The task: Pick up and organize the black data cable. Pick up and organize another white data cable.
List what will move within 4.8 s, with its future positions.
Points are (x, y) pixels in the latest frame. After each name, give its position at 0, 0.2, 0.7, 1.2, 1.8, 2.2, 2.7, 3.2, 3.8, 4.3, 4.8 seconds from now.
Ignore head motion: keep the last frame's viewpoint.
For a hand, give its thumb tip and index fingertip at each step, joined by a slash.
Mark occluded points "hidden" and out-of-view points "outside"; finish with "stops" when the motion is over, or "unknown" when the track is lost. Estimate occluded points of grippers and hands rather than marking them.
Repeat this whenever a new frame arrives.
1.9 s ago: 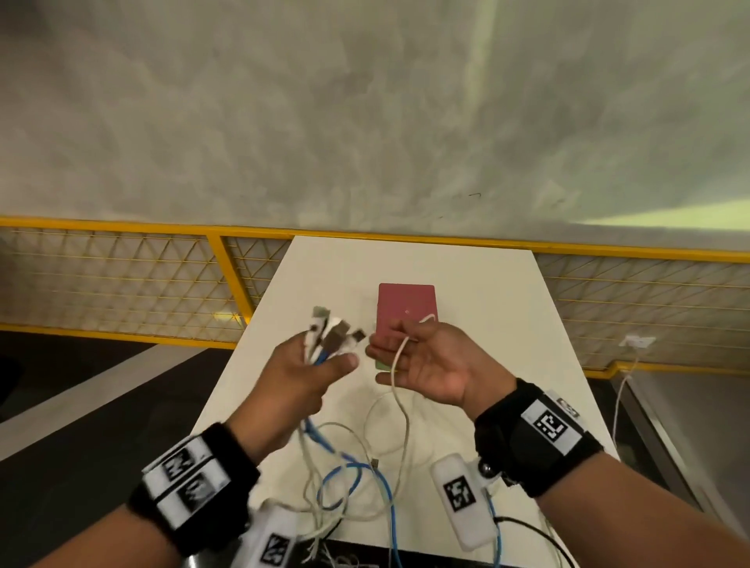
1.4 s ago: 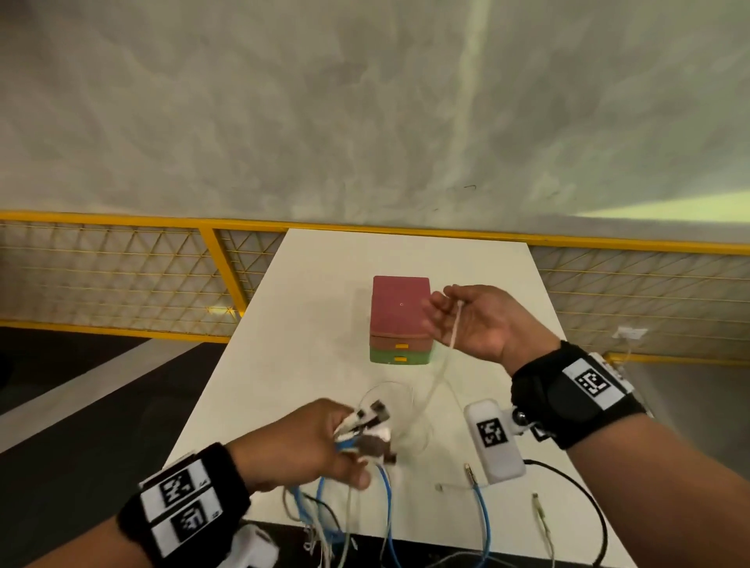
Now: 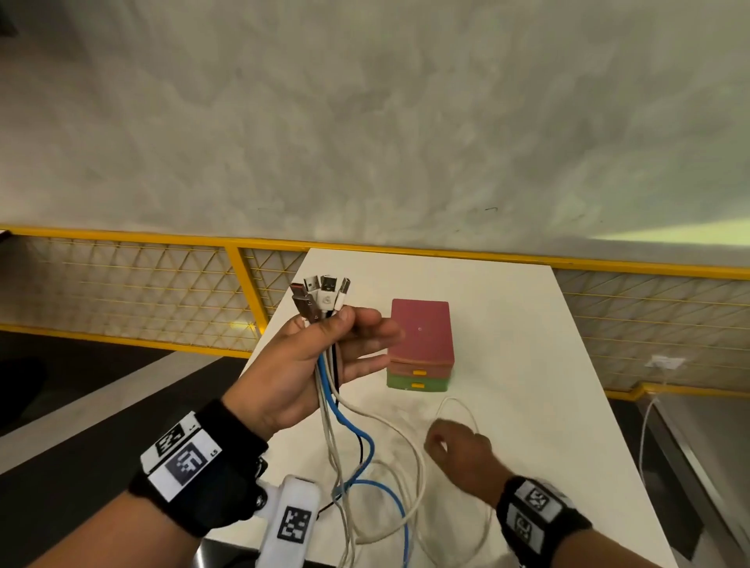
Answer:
bundle of white, blue and black data cables: (329, 369) (343, 364) (389, 356) (340, 400) (217, 429) (418, 384) (321, 493) (370, 278) (394, 184) (373, 197) (386, 241)
left hand: (356, 307)/(381, 320) (359, 302)/(382, 307) (404, 299)/(431, 300) (367, 354)/(369, 374) (258, 438)/(243, 450) (444, 390)/(437, 374) (320, 532)/(320, 517) (442, 180)/(449, 199) (424, 36)/(436, 95) outside outside/(424, 54)
right hand: (430, 437)/(427, 447) (435, 355)/(432, 366) (399, 345)/(397, 353) (470, 339)/(485, 352) (466, 369)/(459, 366) (426, 358)/(401, 351) (506, 386)/(495, 384) (373, 339)/(350, 255) (383, 220)/(371, 216) (394, 439)/(385, 443) (424, 528)/(389, 521)

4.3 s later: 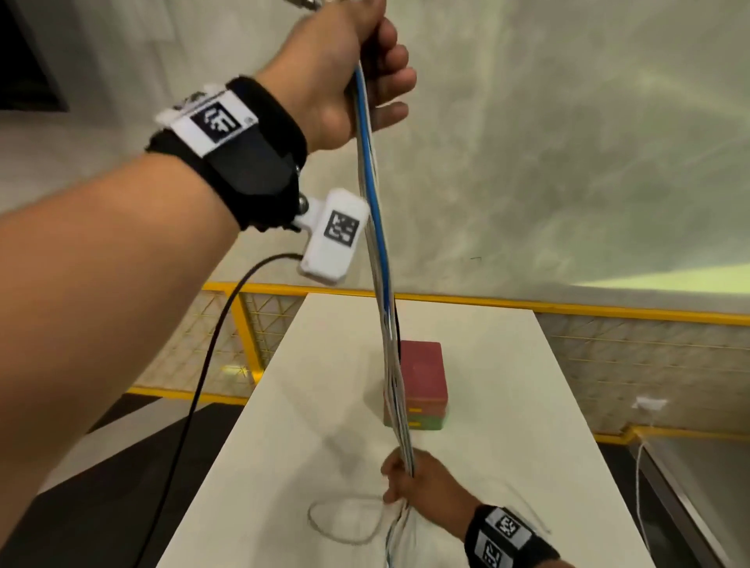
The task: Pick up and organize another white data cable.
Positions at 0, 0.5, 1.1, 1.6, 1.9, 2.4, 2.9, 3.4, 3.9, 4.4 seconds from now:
bundle of white, blue and black data cables: (381, 252) (392, 286) (402, 315) (394, 314) (392, 327) (407, 361) (390, 392) (393, 445) (379, 373) (384, 393)
left hand: (380, 4)/(391, 49) (418, 113)/(421, 154) (430, 199)/(430, 233) (421, 59)/(425, 94) (438, 212)/(433, 243) (442, 292)/(458, 318) (410, 319)/(436, 359) (437, 429)/(433, 493) (375, 367)/(387, 363) (396, 347)/(413, 349)
right hand: (395, 470)/(387, 475) (427, 547)/(394, 545) (380, 361)/(377, 367) outside (416, 507)/(407, 436) (391, 372)/(391, 381) (374, 414)/(383, 425) (408, 457)/(407, 455) (391, 382)/(396, 387) (386, 399)/(371, 374)

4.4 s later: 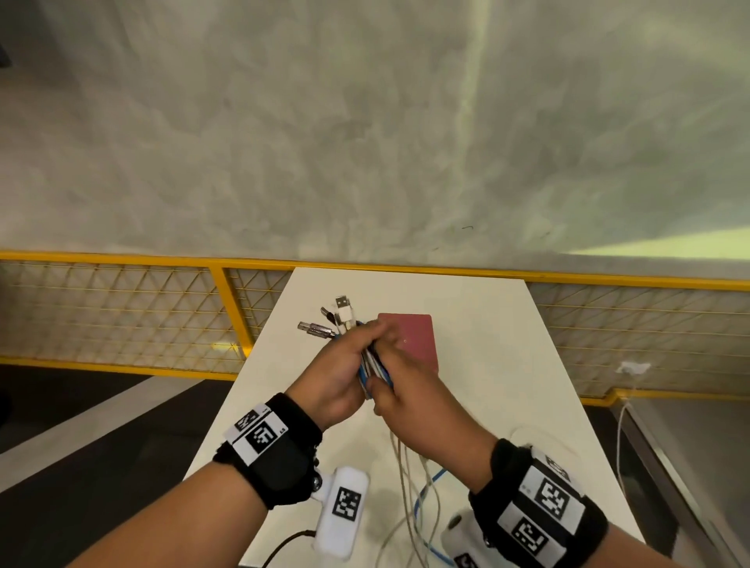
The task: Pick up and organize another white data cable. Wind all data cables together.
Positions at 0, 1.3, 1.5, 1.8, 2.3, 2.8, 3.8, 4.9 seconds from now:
bundle of white, blue and black data cables: (371, 369) (388, 381) (375, 377) (372, 374) (364, 392) (374, 358) (366, 350) (407, 403)
left hand: (384, 321)/(402, 323) (386, 373)/(399, 388) (374, 336)/(406, 366) (370, 319)/(386, 321) (385, 327)/(394, 353) (388, 369)/(390, 369) (375, 300)/(371, 323) (424, 387)/(407, 405)
right hand: (374, 376)/(357, 350) (388, 367)/(367, 373) (382, 376)/(356, 344) (369, 411)/(362, 349) (392, 436)/(400, 442) (389, 362)/(399, 371) (394, 407)/(399, 383) (417, 335)/(385, 389)

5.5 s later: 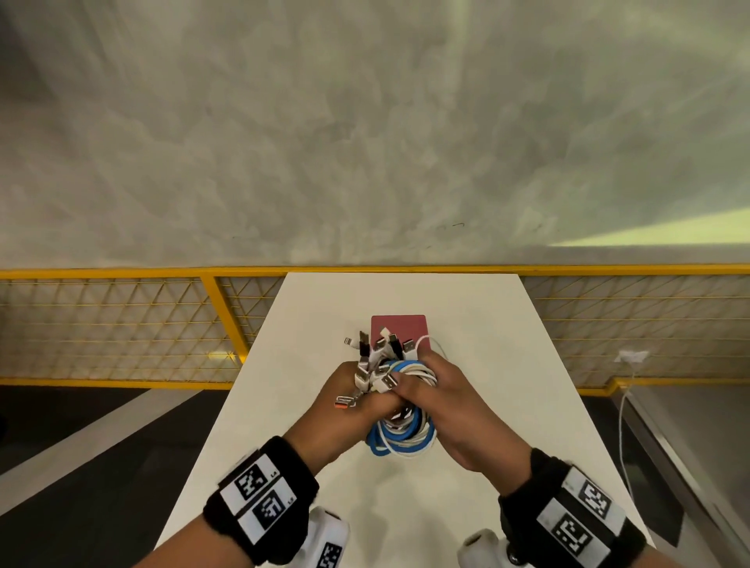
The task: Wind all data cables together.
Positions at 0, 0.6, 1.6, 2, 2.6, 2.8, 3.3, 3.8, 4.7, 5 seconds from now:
bundle of white, blue and black data cables: (396, 404) (404, 406) (412, 391) (405, 357) (401, 378) (395, 367) (369, 337) (387, 393) (386, 453) (370, 443)
left hand: (401, 390)/(408, 394) (407, 387)/(405, 364) (418, 374)/(416, 328) (408, 336)/(416, 325) (401, 352)/(410, 348) (388, 345)/(398, 342) (360, 320)/(369, 315) (388, 372)/(399, 367) (392, 436)/(406, 437) (371, 429)/(385, 427)
right hand: (389, 375)/(393, 368) (388, 379)/(393, 376) (403, 372)/(396, 359) (401, 325)/(404, 329) (405, 323)/(392, 317) (417, 303)/(414, 307) (409, 373)/(370, 419) (416, 363)/(388, 371) (391, 399)/(373, 415) (383, 368)/(363, 401)

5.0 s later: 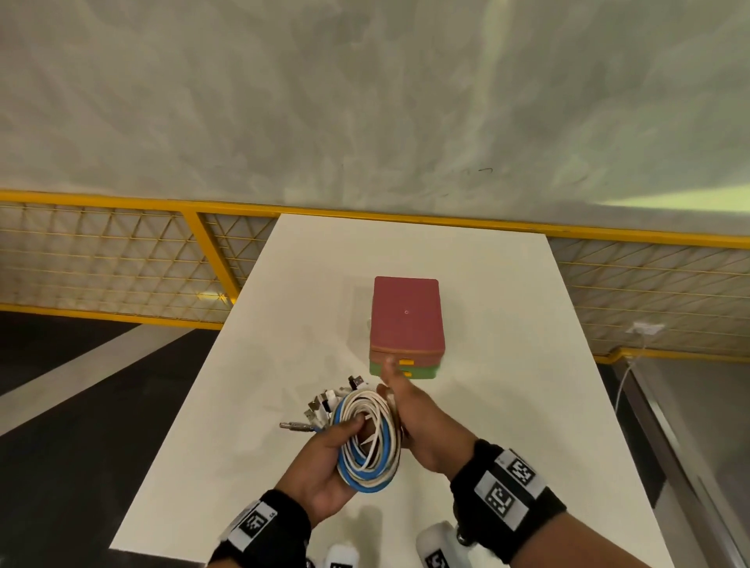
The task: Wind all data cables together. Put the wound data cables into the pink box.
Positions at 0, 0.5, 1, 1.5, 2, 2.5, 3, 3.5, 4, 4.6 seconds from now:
bundle of white, blue and black data cables: (364, 437) (320, 428) (321, 422) (338, 423) (391, 392) (413, 384) (416, 396) (405, 396) (409, 386) (410, 383)
pink drawer with yellow handle: (407, 360) (404, 358) (405, 378) (412, 390) (424, 374) stops
left hand: (367, 422)/(384, 417) (329, 421)/(345, 404) (330, 410)/(341, 399) (340, 410)/(357, 399) (392, 379)/(406, 374) (418, 372)/(423, 371) (404, 369)/(405, 375) (385, 368)/(389, 364) (421, 428)/(421, 381) (431, 424)/(426, 377)
right hand: (387, 353)/(359, 386) (400, 361)/(396, 365) (405, 409)/(398, 411) (406, 433)/(400, 439) (438, 379)/(391, 398) (445, 362)/(412, 358) (430, 374)/(424, 379) (422, 407)/(439, 383) (425, 366)/(427, 370) (438, 375)/(437, 369)

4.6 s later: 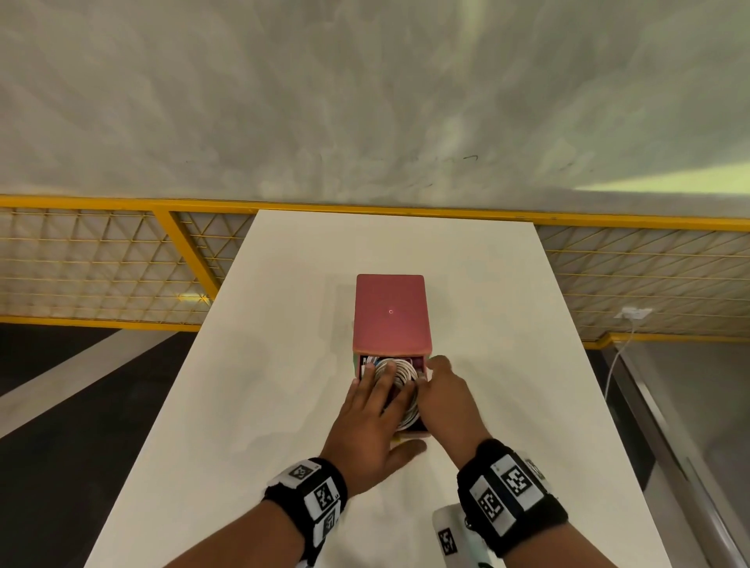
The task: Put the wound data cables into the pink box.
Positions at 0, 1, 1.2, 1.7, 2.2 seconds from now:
bundle of white, blue and black data cables: (395, 389) (402, 386) (402, 381) (390, 369) hidden
pink drawer with yellow handle: (393, 398) (393, 398) (402, 381) (396, 347) (394, 322)
left hand: (419, 432)/(412, 381) (401, 444)/(403, 386) (404, 430)/(397, 371) (375, 400)/(371, 349) (364, 366)/(365, 350)
right hand: (425, 378)/(423, 372) (418, 432)/(414, 386) (420, 413)/(413, 370) (415, 400)/(422, 351) (422, 365)/(419, 358)

